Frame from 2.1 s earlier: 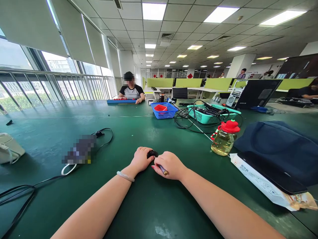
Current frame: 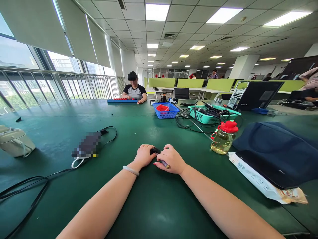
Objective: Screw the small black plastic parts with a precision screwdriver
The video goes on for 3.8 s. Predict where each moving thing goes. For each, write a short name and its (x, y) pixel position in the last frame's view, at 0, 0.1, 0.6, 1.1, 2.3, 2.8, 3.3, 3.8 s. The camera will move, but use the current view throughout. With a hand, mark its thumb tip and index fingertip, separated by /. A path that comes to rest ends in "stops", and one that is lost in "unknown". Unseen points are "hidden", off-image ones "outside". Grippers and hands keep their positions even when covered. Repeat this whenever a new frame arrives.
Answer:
precision screwdriver: (164, 163) (164, 163) (163, 166) (166, 157) (164, 158) (163, 165) (162, 156) (158, 154)
right hand: (154, 162)/(159, 162) (154, 162)/(159, 162) (155, 162)/(158, 164) (158, 157)/(161, 159) (159, 157)/(160, 160) (157, 163)/(159, 165) (158, 156)/(156, 156) (161, 153)/(151, 150)

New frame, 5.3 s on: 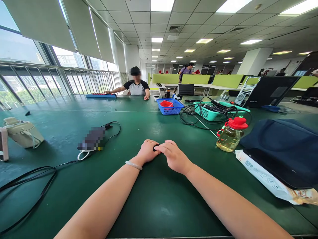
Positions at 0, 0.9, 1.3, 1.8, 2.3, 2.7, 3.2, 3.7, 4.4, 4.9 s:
precision screwdriver: hidden hidden hidden (168, 146) (171, 142) (173, 141) (173, 142) (177, 140) stops
right hand: (167, 151)/(152, 147) (165, 154)/(153, 155) (165, 154)/(153, 154) (169, 147)/(163, 143) (173, 142)/(171, 139) (177, 139)/(176, 134) (173, 137)/(177, 133) (179, 134)/(183, 132) (177, 136)/(179, 132) (177, 136)/(178, 132)

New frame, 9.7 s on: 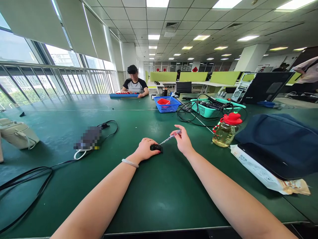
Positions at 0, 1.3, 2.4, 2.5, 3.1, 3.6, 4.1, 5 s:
right hand: (174, 132)/(174, 127) (173, 133)/(175, 131) (174, 132)/(175, 132) (173, 132)/(174, 132) (175, 132)/(175, 136) (174, 131)/(172, 139) (173, 131)/(171, 139) (174, 134)/(174, 139)

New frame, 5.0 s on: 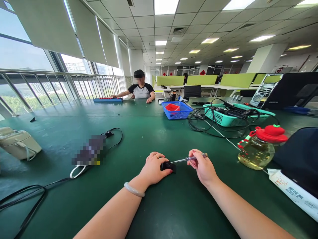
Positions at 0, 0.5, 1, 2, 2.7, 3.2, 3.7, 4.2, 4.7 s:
precision screwdriver: (189, 159) (188, 158) (183, 151) (188, 155) stops
left hand: (171, 171)/(170, 162) (171, 171)/(170, 162) (169, 168)/(169, 161) (169, 168)/(169, 162) (169, 168)/(169, 161) (169, 167)/(169, 161) (168, 167)/(169, 155) (167, 166)/(168, 156) (168, 167)/(169, 161)
right hand: (190, 150)/(191, 157) (188, 154)/(190, 157) (188, 150)/(189, 150) (195, 147)/(192, 151) (192, 149)/(189, 154) stops

